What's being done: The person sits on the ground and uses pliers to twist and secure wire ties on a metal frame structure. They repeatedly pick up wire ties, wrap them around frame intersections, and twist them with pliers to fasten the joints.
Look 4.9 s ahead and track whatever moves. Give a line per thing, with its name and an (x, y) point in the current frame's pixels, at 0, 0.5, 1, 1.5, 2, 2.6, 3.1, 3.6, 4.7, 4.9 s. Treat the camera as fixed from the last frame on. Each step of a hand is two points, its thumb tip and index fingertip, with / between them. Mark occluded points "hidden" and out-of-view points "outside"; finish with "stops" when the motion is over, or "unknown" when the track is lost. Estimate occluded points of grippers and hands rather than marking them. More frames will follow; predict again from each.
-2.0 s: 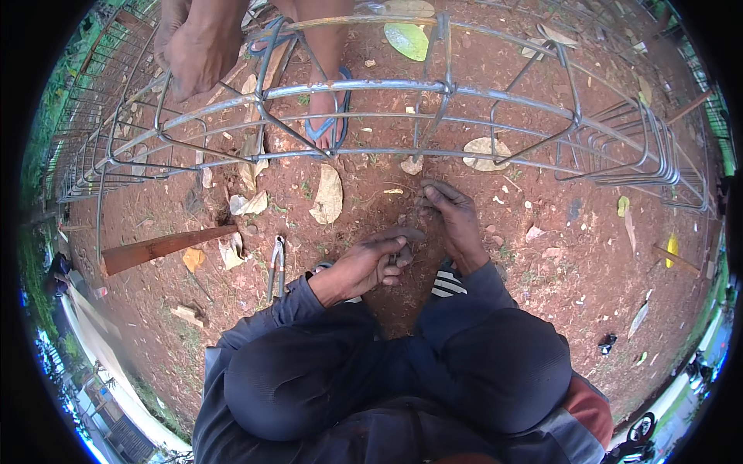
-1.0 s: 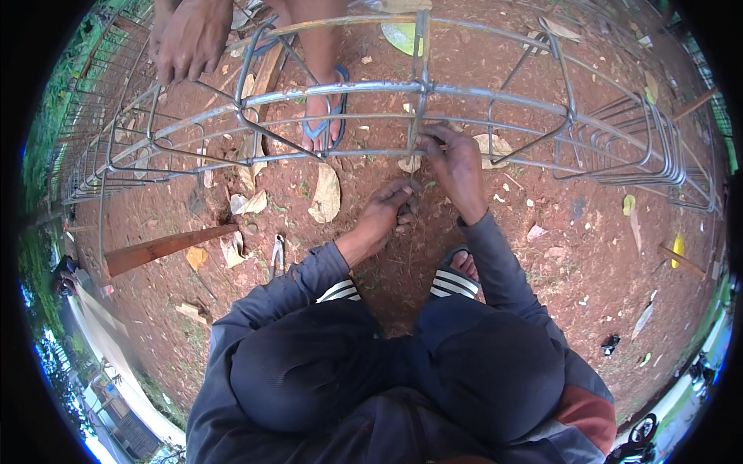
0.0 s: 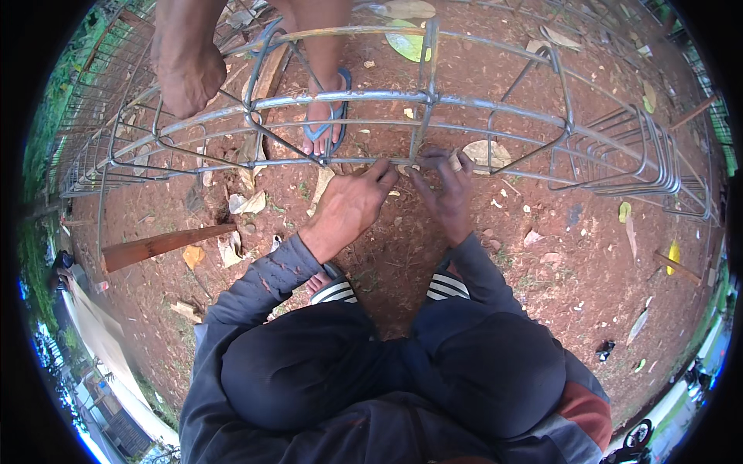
pliers with dark handles and orange bands: (276, 245) (276, 245) (276, 245) (276, 245) (276, 245) (276, 245) (276, 245) (276, 245) (279, 260) (277, 259)
left hand: (381, 195)/(389, 180) (386, 156)/(400, 144) (398, 153)/(404, 146) (406, 153)/(403, 168) (402, 153)/(400, 163) (403, 151)/(399, 149) (411, 172)/(411, 179) (400, 171)/(405, 174) (284, 267)/(268, 253) (280, 260)/(278, 258)
right hand: (412, 172)/(422, 160) (416, 172)/(421, 166) (412, 177)/(416, 171) (417, 188)/(415, 175) (401, 191)/(418, 170) (429, 173)/(435, 164) (427, 171)/(423, 168) (429, 168)/(423, 165) (368, 227)/(361, 229) (362, 241)/(356, 241)

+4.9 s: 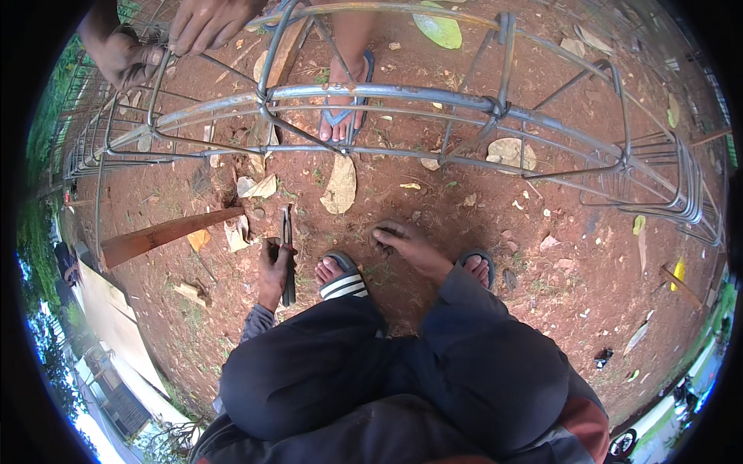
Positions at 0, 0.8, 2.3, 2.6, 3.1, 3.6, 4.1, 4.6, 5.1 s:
pliers with dark handles and orange bands: (287, 249) (438, 219) (461, 203) (451, 202) (437, 208) (431, 221) (415, 204) (425, 217) (420, 202)
left hand: (289, 249)/(287, 245) (421, 261)/(446, 235) (484, 203)/(491, 215) (471, 202)/(478, 217) (450, 225)/(429, 218) (443, 245)/(441, 253) (404, 234)/(387, 236) (427, 281)/(417, 279) (409, 247)/(390, 241)
right hand: (377, 234)/(370, 233) (459, 214)/(453, 218) (489, 241)/(504, 190) (468, 264)/(486, 216) (418, 258)/(417, 238) (431, 299)/(410, 288) (400, 209)/(396, 204) (418, 194)/(418, 212) (399, 196)/(397, 206)

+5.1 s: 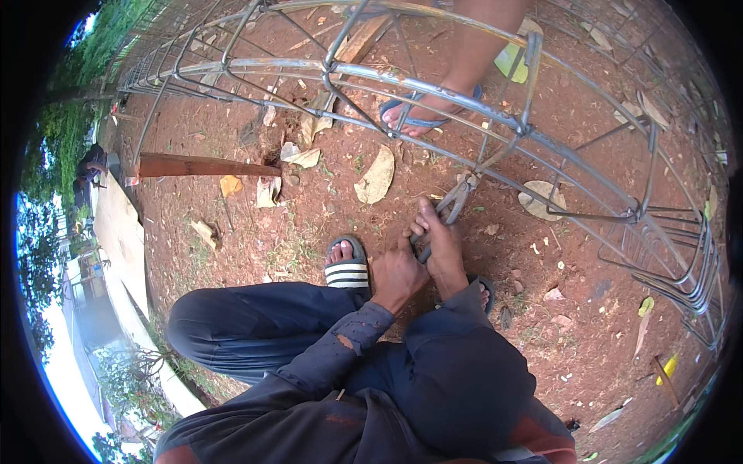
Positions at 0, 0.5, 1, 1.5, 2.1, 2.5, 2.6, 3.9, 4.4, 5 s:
pliers with dark handles and orange bands: (445, 215) (453, 224) (444, 231) (457, 239) (469, 236) stops
small coil of tie wire: hidden hidden hidden (504, 321) (521, 320) (528, 353) (536, 356) (506, 284) (497, 279) (517, 243)
left hand: (422, 254)/(406, 243) (451, 270)/(447, 277) (432, 273)/(426, 279) (429, 248)/(436, 232) (426, 253)/(437, 245) (478, 291)/(487, 277) (497, 302)/(507, 286) (521, 280)/(520, 281) (512, 266)/(521, 267) (530, 218)/(536, 217)
right hand: (427, 203)/(422, 211) (453, 225)/(443, 237) (425, 236)/(425, 247) (500, 321)/(513, 317) (514, 313)/(524, 308) (531, 345)/(538, 334) (544, 343)/(549, 333) (549, 265)/(547, 260) (547, 248)/(548, 239) (557, 211)/(558, 196)

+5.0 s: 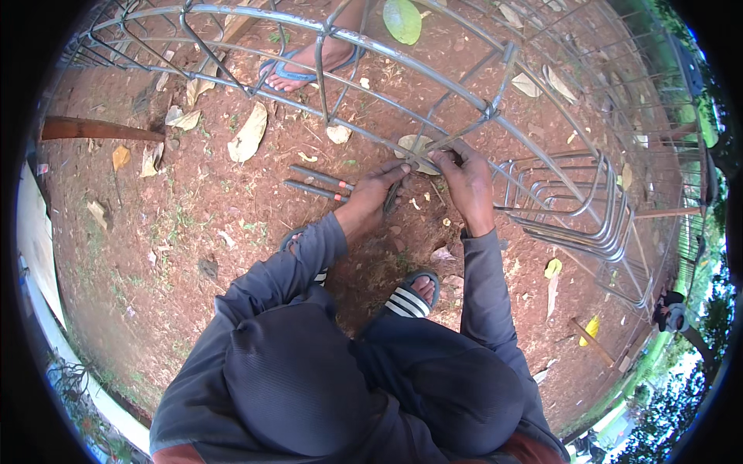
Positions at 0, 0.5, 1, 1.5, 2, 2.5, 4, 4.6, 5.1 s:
small coil of tie wire: (392, 195) (394, 191) hidden hidden hidden hidden (371, 194) (385, 193) (426, 188)
left hand: (406, 168)/(414, 168) (398, 183)/(398, 174) (392, 145)/(406, 145) (411, 127)/(418, 125) (393, 146)/(399, 138) (380, 143)/(389, 140) (376, 197)/(387, 181) (379, 197)/(394, 184) (400, 203)/(410, 184)
right hand: (433, 154)/(435, 142) (428, 159)/(432, 150) (408, 165)/(422, 160) (403, 164)/(417, 161) (406, 163)/(422, 161) (403, 165)/(412, 153) (421, 185)/(421, 180) (408, 175)/(407, 173) (398, 179)/(396, 169)

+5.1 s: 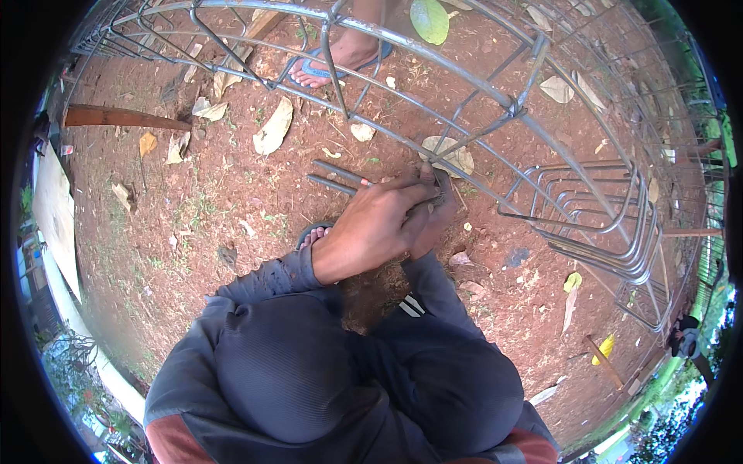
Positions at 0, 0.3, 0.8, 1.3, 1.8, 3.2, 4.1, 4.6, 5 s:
pliers with dark handles and orange bands: (351, 182) (360, 187) (349, 195) (392, 219) (407, 211) (411, 204) (398, 202) stops
small coil of tie wire: (442, 189) (444, 201) (444, 201) (444, 201) (444, 201) hidden (401, 179) (412, 190) (409, 187)
left hand: (416, 203)/(428, 184) (344, 191)/(349, 173) (338, 210)/(334, 191) (365, 244)/(402, 230) (382, 232)/(403, 233) (414, 228)/(415, 219) (378, 238)/(365, 218) (397, 242)/(387, 242) (391, 231)/(381, 227)
right hand: (419, 178)/(418, 169) (440, 168)/(420, 164) (395, 221)/(387, 214) (403, 218)/(387, 210) (416, 220)/(406, 208) (394, 218)/(417, 203) (384, 181)/(387, 198) (397, 205)/(397, 217) (388, 196)/(390, 213)

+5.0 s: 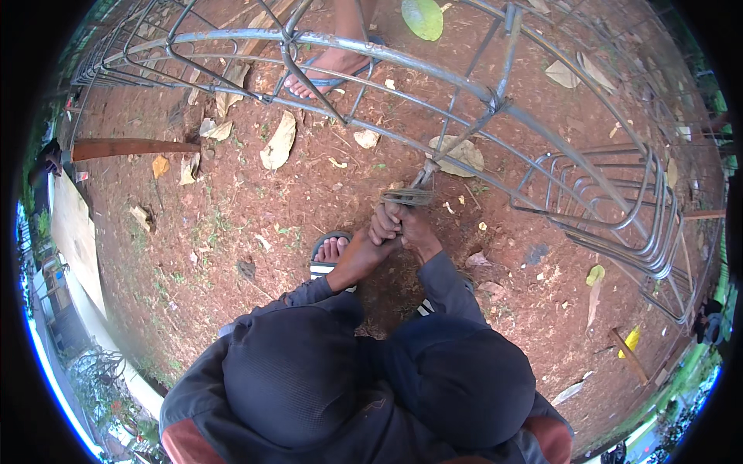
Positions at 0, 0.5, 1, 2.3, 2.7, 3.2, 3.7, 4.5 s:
pliers with dark handles and orange bands: (405, 208) (394, 205) (406, 223) (410, 246) (418, 254) (429, 254) (421, 223) (428, 240)
small coil of tie wire: (406, 196) (407, 203) hidden (441, 246) (494, 251) (539, 259) (455, 236) (420, 232)
left hand: (402, 237)/(393, 233) (383, 232)/(372, 226) (397, 288)/(409, 291) (357, 280)/(395, 263) (368, 270)/(399, 266) (381, 260)/(405, 254) (446, 232)/(452, 223) (426, 235)/(431, 234)
right hand: (393, 203)/(398, 220) (373, 206)/(377, 198) (418, 222)/(410, 238) (440, 238)/(432, 226) (488, 255)/(492, 239) (530, 260)/(539, 251) (443, 246)/(467, 220) (585, 222)/(638, 128)

